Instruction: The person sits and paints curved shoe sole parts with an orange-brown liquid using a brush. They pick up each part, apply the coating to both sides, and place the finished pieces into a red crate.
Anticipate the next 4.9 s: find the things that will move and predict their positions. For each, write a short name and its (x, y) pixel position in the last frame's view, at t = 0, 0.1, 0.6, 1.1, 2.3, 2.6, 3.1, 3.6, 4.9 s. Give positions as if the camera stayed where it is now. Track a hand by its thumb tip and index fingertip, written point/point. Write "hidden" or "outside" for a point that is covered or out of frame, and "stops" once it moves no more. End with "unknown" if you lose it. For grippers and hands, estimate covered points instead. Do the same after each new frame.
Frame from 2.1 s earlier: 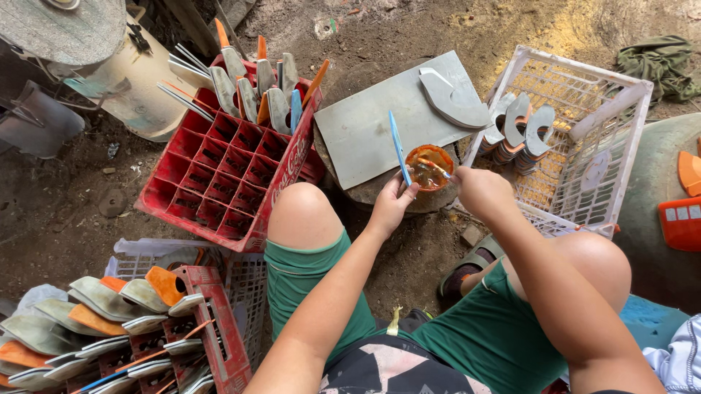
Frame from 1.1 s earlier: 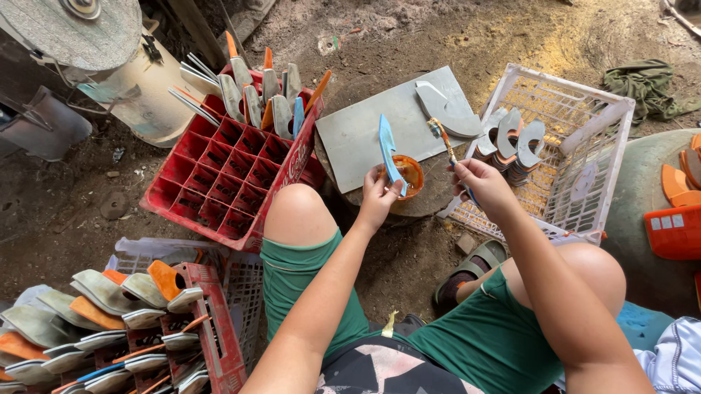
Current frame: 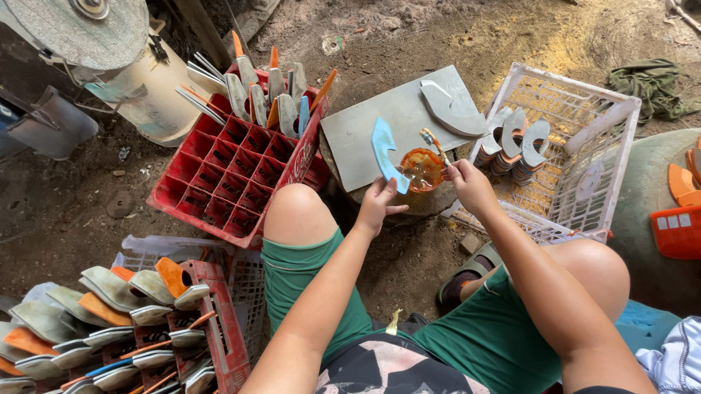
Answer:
blue curved sole piece: (383, 153) (374, 156) (365, 162) (360, 160) (386, 142) (402, 145) (405, 136) (404, 140) (410, 142)
toothbrush with blue handle: (442, 154) (441, 155) (448, 141) (442, 136) (458, 131) (447, 141) (420, 155) (451, 172) (436, 158)
left hand: (393, 179)/(399, 170) (386, 176)/(393, 169) (373, 178)/(383, 173) (370, 174)/(379, 170) (383, 169)/(390, 160) (396, 168)/(401, 155) (395, 160)/(401, 157) (399, 168)/(403, 161) (406, 166)/(411, 160)
right hand: (448, 167)/(448, 171) (447, 167)/(447, 171) (446, 160)/(455, 157) (437, 164)/(449, 154) (459, 149)/(457, 144) (446, 157)/(447, 148) (436, 165)/(436, 154) (461, 182)/(464, 180) (444, 163)/(449, 161)

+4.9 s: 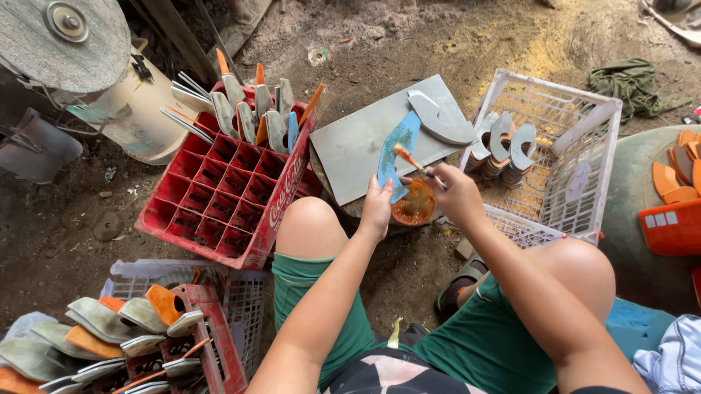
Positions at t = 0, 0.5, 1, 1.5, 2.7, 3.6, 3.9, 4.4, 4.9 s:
blue curved sole piece: (394, 152) (405, 162) (410, 151) (407, 147) (359, 150) (378, 143) (384, 145) (384, 146) (398, 154)
toothbrush with blue handle: (421, 167) (443, 149) (439, 152) (472, 138) (421, 172) (427, 153) (421, 159) (416, 159) (407, 168)
left hand: (392, 176)/(397, 170) (403, 181)/(408, 173) (406, 179)/(412, 171) (405, 178)/(409, 170) (358, 176)/(361, 169) (373, 172)/(380, 167) (376, 170)/(384, 167) (376, 171)/(384, 169) (388, 174)/(394, 173)
right hand: (429, 172)/(433, 170) (437, 165)/(441, 162) (442, 161)/(447, 156) (464, 153)/(458, 160) (424, 188)/(429, 186) (432, 164)/(432, 145) (431, 167)/(427, 156) (430, 172)/(426, 156) (429, 174)/(423, 161)

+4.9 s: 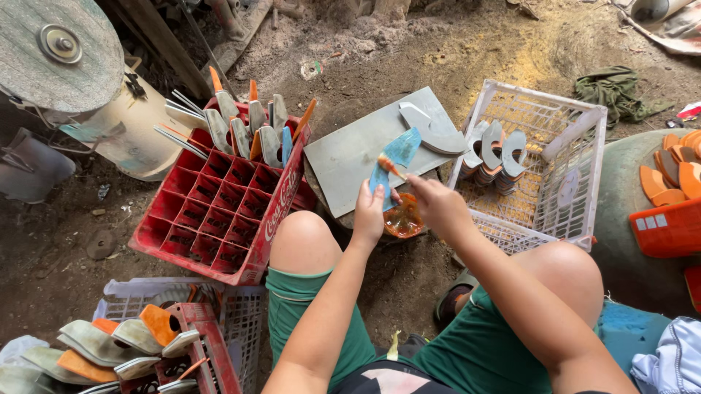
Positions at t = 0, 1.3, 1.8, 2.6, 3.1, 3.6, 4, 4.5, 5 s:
blue curved sole piece: (392, 162) (376, 159) (383, 163) (384, 164) (381, 153) (376, 171) (391, 173) (386, 169) (381, 169)
toothbrush with blue handle: (402, 176) (419, 167) (420, 165) (422, 154) (407, 166) (428, 203) (416, 207) (430, 190) (421, 183)
left hand: (382, 183)/(389, 182) (366, 182)/(375, 181) (368, 185)/(375, 183) (365, 171)/(374, 183) (357, 168)/(371, 176) (356, 195)/(365, 200) (378, 203)/(389, 203) (372, 201)/(384, 199) (366, 198)/(378, 196)
right hand: (424, 181)/(417, 168) (433, 176)/(429, 163) (431, 177)/(428, 161) (418, 174)/(416, 164) (421, 178)/(418, 170) (436, 212)/(446, 207) (433, 219)/(434, 213) (441, 198)/(444, 207) (430, 183)/(420, 189)

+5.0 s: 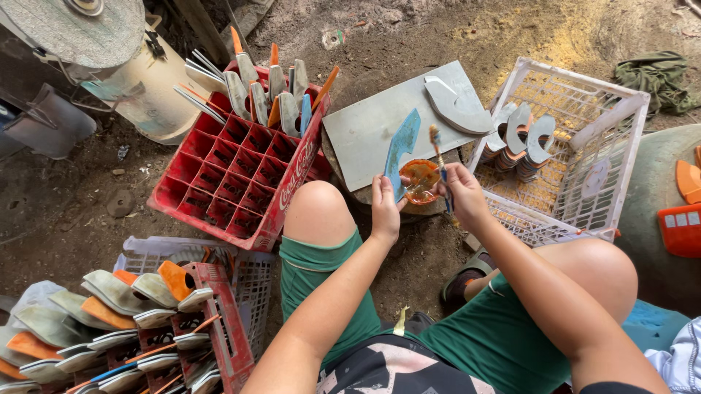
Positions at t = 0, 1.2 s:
blue curved sole piece: (401, 149) (368, 131)
toothbrush with blue handle: (441, 166) (435, 148)
left hand: (383, 178)/(395, 177) (357, 166)/(360, 161)

